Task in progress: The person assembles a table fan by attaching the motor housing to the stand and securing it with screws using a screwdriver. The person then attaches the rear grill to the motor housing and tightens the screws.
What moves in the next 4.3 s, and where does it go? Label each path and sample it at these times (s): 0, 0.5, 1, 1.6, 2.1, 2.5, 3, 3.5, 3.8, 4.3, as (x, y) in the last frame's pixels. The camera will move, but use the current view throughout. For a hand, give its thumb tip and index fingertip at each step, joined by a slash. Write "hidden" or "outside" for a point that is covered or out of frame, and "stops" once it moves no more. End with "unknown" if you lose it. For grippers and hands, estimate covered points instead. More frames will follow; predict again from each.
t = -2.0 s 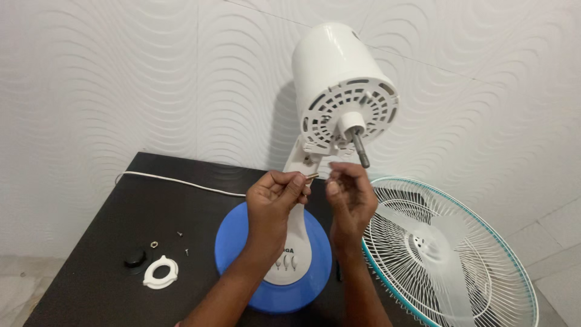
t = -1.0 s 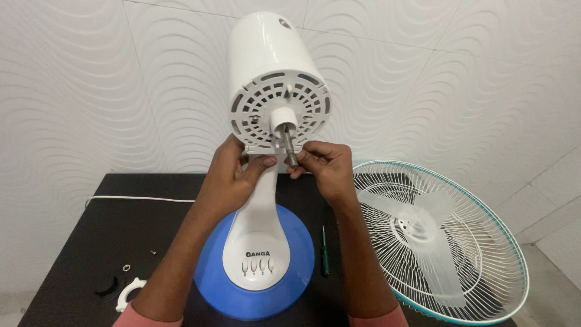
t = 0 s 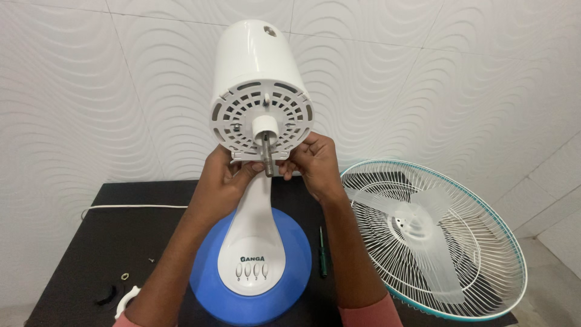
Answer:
white fan motor housing: (261, 93) (261, 90) (263, 91) (265, 98) (261, 84) (261, 82) (261, 78) (254, 82) (257, 77) (260, 80)
left hand: (262, 162)/(259, 147) (263, 159)/(258, 143) (266, 162)/(259, 142) (285, 158)/(273, 135) (286, 143)/(274, 143) (286, 142)/(275, 137) (287, 141)/(274, 131) (279, 135)/(272, 132) stops
right hand: (288, 149)/(282, 146) (284, 150)/(280, 149) (282, 147)/(279, 143) (277, 156)/(284, 136) (286, 152)/(279, 156) (287, 148)/(284, 152) (280, 146)/(281, 155) (276, 158)/(282, 140) (276, 150)/(280, 135) (284, 150)/(281, 156)

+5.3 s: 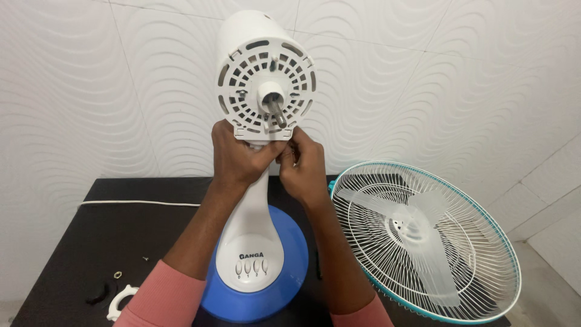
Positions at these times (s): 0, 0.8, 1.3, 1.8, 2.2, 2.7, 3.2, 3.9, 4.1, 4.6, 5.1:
white fan motor housing: (264, 78) (270, 79) (262, 77) (257, 75) (263, 73) (265, 81) (271, 77) (273, 87) (267, 81) (266, 81) (268, 86)
left hand: (286, 133)/(279, 130) (287, 147)/(284, 130) (283, 145)/(280, 140) (287, 141)/(281, 134) (283, 139)/(286, 137) (281, 146)/(273, 126) (280, 140)/(280, 136) (284, 143)/(279, 133) (279, 141)/(280, 135) (284, 144)/(280, 137) (285, 148)/(284, 137)
right hand: (284, 145)/(280, 138) (287, 149)/(274, 154) (285, 152)/(274, 159) (281, 140)/(275, 142) (285, 151)/(281, 148) (285, 157)/(284, 151) (285, 152)/(284, 147) (286, 150)/(288, 149) (285, 149)/(286, 150) (280, 141)/(283, 147) (275, 151)/(260, 141)

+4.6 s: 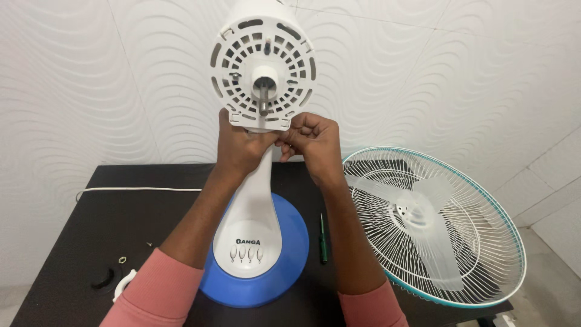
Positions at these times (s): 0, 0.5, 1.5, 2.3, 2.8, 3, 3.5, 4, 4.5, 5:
white fan motor housing: (262, 61) (265, 64) (263, 65) (271, 64) outside outside (273, 38) (275, 43) (273, 38) (274, 38)
green-handled screwdriver: (323, 240) (323, 240) (323, 240) (323, 240) (324, 198) (328, 185) (348, 123) (359, 107) (303, 102) (261, 94)
left hand: (285, 130)/(280, 123) (285, 134)/(284, 122) (287, 131)/(284, 117) (248, 124)/(225, 75) (263, 126)/(208, 68) (263, 119)/(200, 54) (297, 127)/outside (306, 105)/outside (313, 105)/outside (303, 91)/outside
right hand: (281, 128)/(284, 133) (275, 137)/(261, 128) (289, 120)/(262, 117) (320, 111)/(297, 94) (319, 176)/(332, 176) (325, 203)/(328, 199) (342, 127)/(349, 133) (344, 91)/(342, 96) (302, 84)/(312, 77) (276, 69)/(284, 64)

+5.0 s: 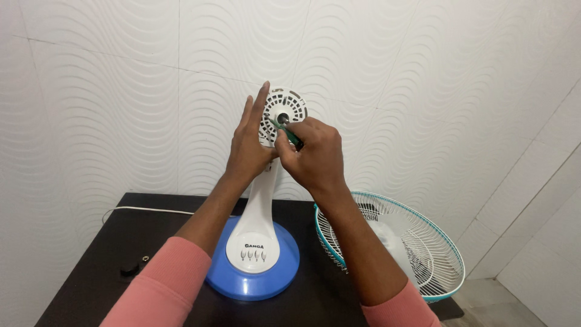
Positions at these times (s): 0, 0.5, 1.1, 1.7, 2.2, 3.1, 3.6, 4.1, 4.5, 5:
green-handled screwdriver: (286, 133) (284, 130) (283, 128) (290, 129) (297, 130) (300, 153) (301, 152) (293, 144) stops
left hand: (295, 148)/(266, 85) (290, 141)/(267, 85) (282, 138)/(267, 86) (274, 141)/(264, 86) (300, 149)/(271, 83) (298, 156)/(269, 86) (300, 156)/(268, 87) (305, 152)/(268, 86) (292, 142)/(269, 84) (293, 136)/(266, 84)
right hand: (282, 132)/(285, 130) (280, 130)/(285, 130) (277, 127)/(286, 140) (278, 132)/(284, 137) (302, 134)/(300, 131) (301, 151)/(301, 143) (299, 151)/(301, 140) (295, 132)/(291, 151) (287, 156)/(290, 154) (289, 135)/(297, 152)

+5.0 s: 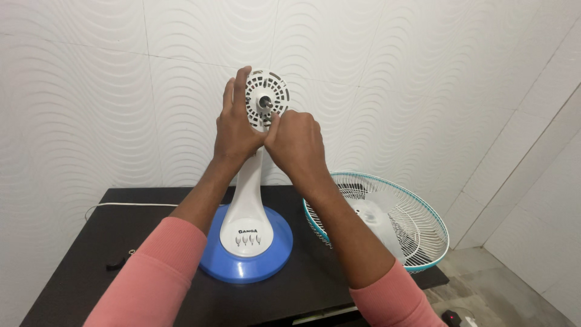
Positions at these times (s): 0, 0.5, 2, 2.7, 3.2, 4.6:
left hand: (275, 118)/(244, 64) (276, 122)/(244, 66) (278, 125)/(247, 65) (275, 120)/(245, 64) (279, 132)/(246, 65) (276, 120)/(246, 67)
right hand: (271, 117)/(281, 134) (267, 122)/(280, 136) (274, 127)/(280, 135) (271, 121)/(274, 137) (275, 128)/(270, 117) (273, 116)/(284, 130)

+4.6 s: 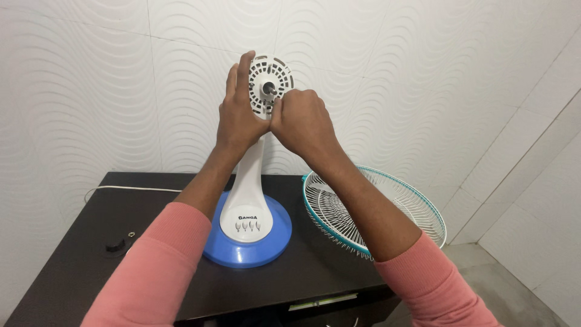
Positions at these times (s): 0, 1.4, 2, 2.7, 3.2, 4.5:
green-handled screwdriver: hidden (278, 109) (278, 108) (279, 108) (273, 115) (285, 122)
left hand: (278, 107)/(248, 51) (281, 114)/(247, 47) (272, 111)/(246, 47) (283, 118)/(248, 48) (277, 108)/(246, 50) (288, 119)/(248, 50)
right hand: (276, 102)/(286, 118) (271, 110)/(283, 116) (268, 118)/(270, 115) (276, 112)/(287, 123) (268, 119)/(278, 121) (277, 114)/(287, 130)

